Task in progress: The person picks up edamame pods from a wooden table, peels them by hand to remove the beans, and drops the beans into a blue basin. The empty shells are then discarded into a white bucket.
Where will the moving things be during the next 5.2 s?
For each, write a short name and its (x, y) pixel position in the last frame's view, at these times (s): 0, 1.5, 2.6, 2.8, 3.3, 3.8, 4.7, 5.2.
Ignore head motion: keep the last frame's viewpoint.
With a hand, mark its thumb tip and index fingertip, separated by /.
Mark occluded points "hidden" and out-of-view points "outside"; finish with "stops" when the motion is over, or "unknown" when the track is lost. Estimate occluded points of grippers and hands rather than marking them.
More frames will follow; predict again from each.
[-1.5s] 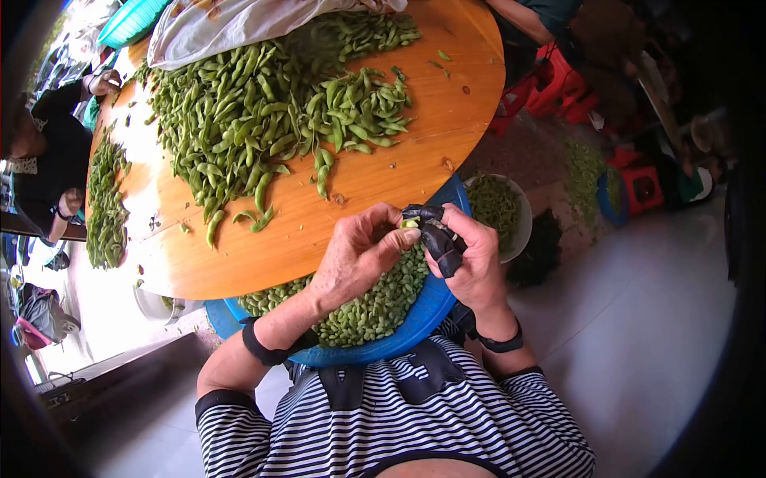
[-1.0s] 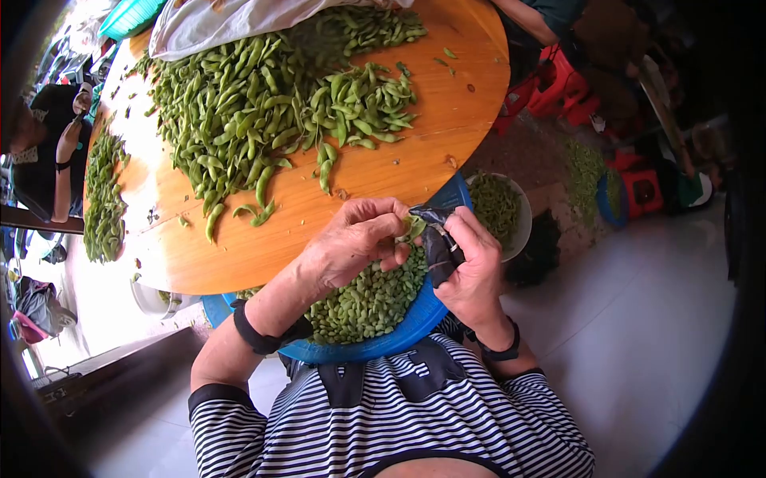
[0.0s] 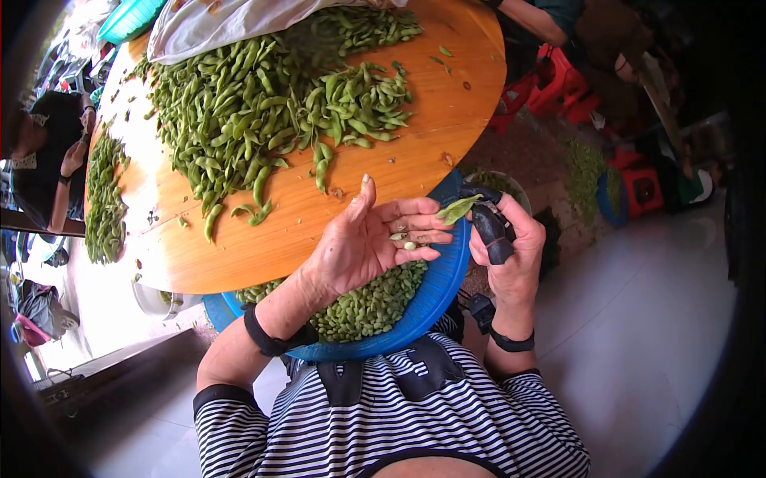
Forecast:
green edamame pod: hidden hidden (395, 209) (398, 214) (410, 222) (411, 223) (404, 229) hidden
green edamame pod: (321, 174) (321, 174) (321, 174) (321, 174) (321, 174) (321, 174) (321, 174) (366, 194)
left hand: (362, 173)/(434, 205) (320, 166)/(330, 153) (386, 225)/(385, 221) (385, 226)/(389, 221) (401, 231)/(394, 222) (396, 229)/(401, 239) (395, 237)/(416, 226) (307, 185)/(321, 177)
right hand: (482, 216)/(473, 216) (536, 204)/(535, 193) (417, 234)/(411, 239) (415, 234)/(413, 240) (432, 230)/(412, 225) (429, 248)/(430, 245) (429, 263)/(429, 237) (531, 228)/(531, 205)

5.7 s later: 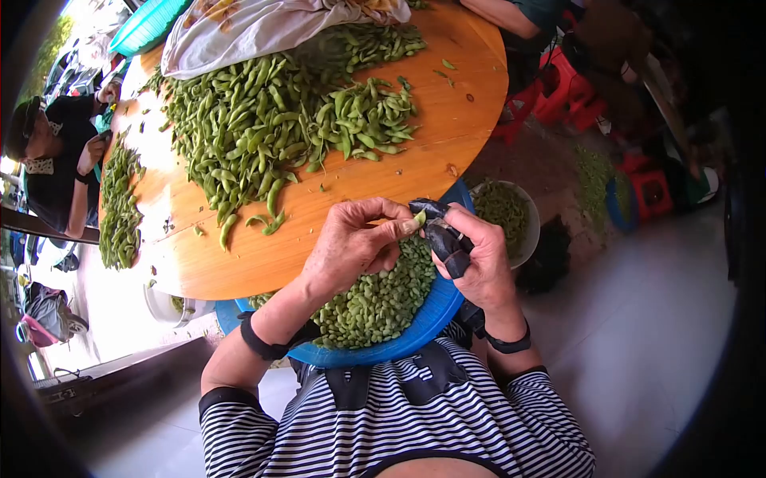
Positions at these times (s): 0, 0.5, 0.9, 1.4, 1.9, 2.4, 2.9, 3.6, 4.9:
left hand: (412, 224)/(411, 229) (414, 225)/(420, 228) (422, 234)/(414, 240) (414, 223)/(423, 228) (413, 220)/(413, 229) (412, 219)/(419, 234) (408, 242)/(414, 228) (410, 232)/(397, 243) (434, 280)/(435, 274)
right hand: (438, 246)/(432, 232) (449, 239)/(444, 238) (438, 255)/(444, 238) (435, 248)/(438, 221) (444, 240)/(427, 244) (445, 239)/(444, 251) (438, 253)/(441, 240) (430, 244)/(434, 247) (446, 256)/(451, 237)

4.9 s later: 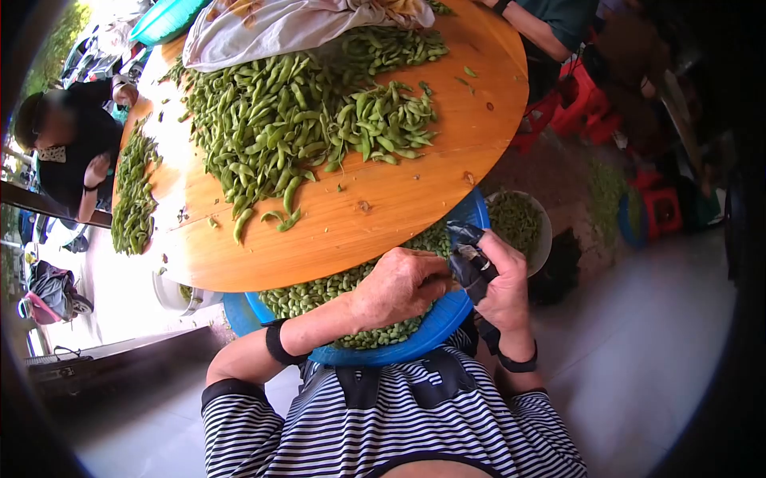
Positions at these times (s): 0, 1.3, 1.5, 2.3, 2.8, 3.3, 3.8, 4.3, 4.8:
green edamame pod: hidden (430, 238) (431, 239) (440, 245) (439, 249) (481, 227) hidden hidden hidden
green edamame pod: hidden hidden hidden hidden hidden hidden hidden (429, 206) (436, 227)
left hand: (445, 287)/(446, 281) (421, 248)/(420, 244) (416, 248)/(415, 244) (426, 245)/(417, 235) (428, 264)/(433, 232) (418, 278)/(445, 237) (388, 159)/(396, 149) (425, 221)/(423, 212) (425, 241)/(420, 239)
right hand: (458, 264)/(465, 245) (443, 267)/(445, 271) (439, 266)/(448, 271) (457, 265)/(449, 271) (458, 272)/(462, 262) (491, 255)/(496, 239) (547, 251)/(550, 230) (448, 241)/(444, 234) (454, 244)/(444, 253)

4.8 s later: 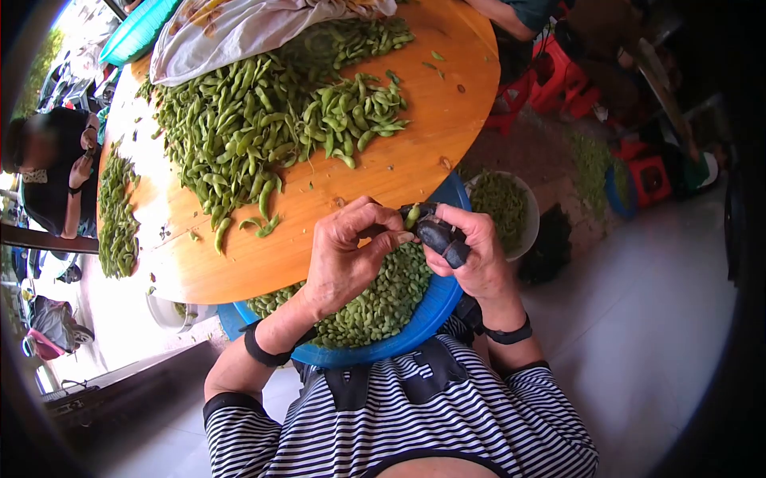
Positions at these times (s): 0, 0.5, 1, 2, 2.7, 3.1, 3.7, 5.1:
green edamame pod: (412, 216) (416, 239) (408, 229) (413, 225) hidden hidden hidden hidden
green edamame pod: hidden hidden hidden hidden hidden (417, 224) (412, 227) (412, 176)
left hand: (402, 232)/(397, 231) (431, 255)/(425, 225) (403, 236)/(423, 224) (403, 232)/(418, 230) (337, 166)/(352, 155) (409, 228)/(411, 234) (400, 224)/(404, 233) (400, 203)/(402, 184)
right hand: (432, 232)/(424, 242) (438, 253)/(434, 246) (425, 264)/(427, 240) (436, 243)/(434, 245) (537, 226)/(535, 203) (437, 254)/(434, 249) (436, 229)/(417, 227) (439, 179)/(421, 183)

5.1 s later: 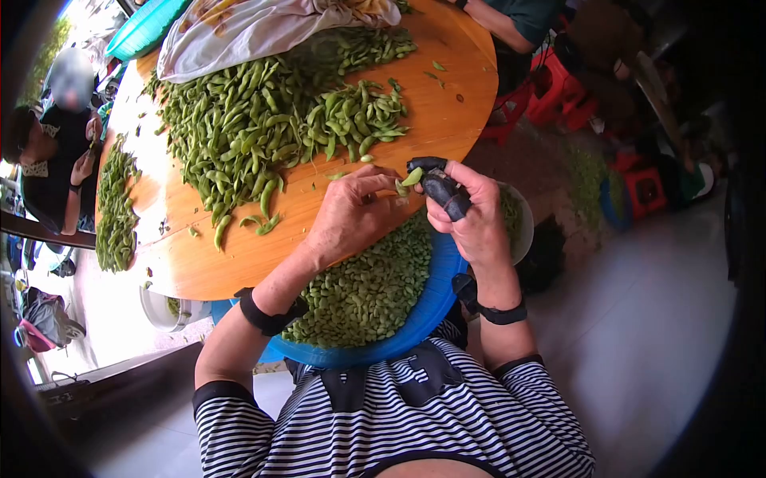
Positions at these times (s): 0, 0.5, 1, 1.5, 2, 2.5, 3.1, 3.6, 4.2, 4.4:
green edamame pod: (412, 178) (433, 198) (431, 219) (425, 208) (411, 208) hidden hidden hidden hidden hidden
green edamame pod: hidden (438, 222) (445, 241) (429, 229) hidden hidden hidden hidden hidden hidden
left hand: (399, 205)/(401, 187) (424, 235)/(425, 234) (433, 249)/(435, 255) (425, 238)/(411, 245) (405, 236)/(416, 238) (368, 185)/(382, 171) (362, 170)/(367, 169) (378, 158)/(377, 152) (325, 185)/(332, 176) (330, 177)/(338, 166)
right hand: (437, 181)/(420, 185) (462, 241)/(452, 243) (473, 239)/(467, 252) (446, 253)/(450, 252) (428, 256)/(432, 243) (534, 229)/(533, 215) (528, 228)/(524, 208) (520, 234)/(518, 217) (510, 229)/(507, 211) (490, 226)/(489, 210)

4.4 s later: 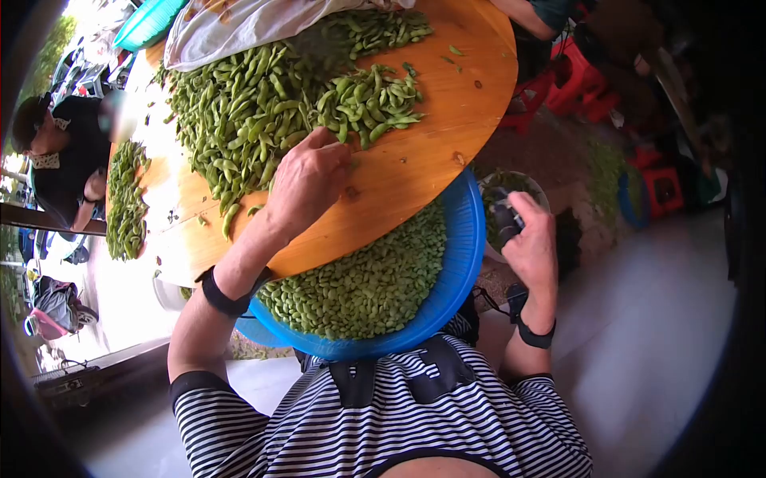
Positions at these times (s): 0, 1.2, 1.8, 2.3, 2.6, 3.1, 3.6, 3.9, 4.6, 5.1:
green edamame pod: (358, 177) (423, 245) hidden hidden hidden hidden hidden hidden hidden hidden
left hand: (340, 165)/(348, 154) (420, 259)/(422, 225) (383, 261)/(409, 234) (369, 166)/(379, 159) (362, 136)/(368, 129) (379, 162)/(382, 152) (385, 241)/(400, 234) (427, 282)/(444, 278) (456, 266)/(463, 258) (419, 222)/(418, 223)
right hand: (506, 221)/(506, 205) (441, 265)/(435, 256) (425, 279)/(423, 258) (543, 224)/(542, 204) (526, 220)/(525, 200) (473, 218)/(462, 201) (457, 213)/(445, 209) (479, 223)/(469, 219) (494, 244)/(492, 238) (461, 243)/(451, 249)

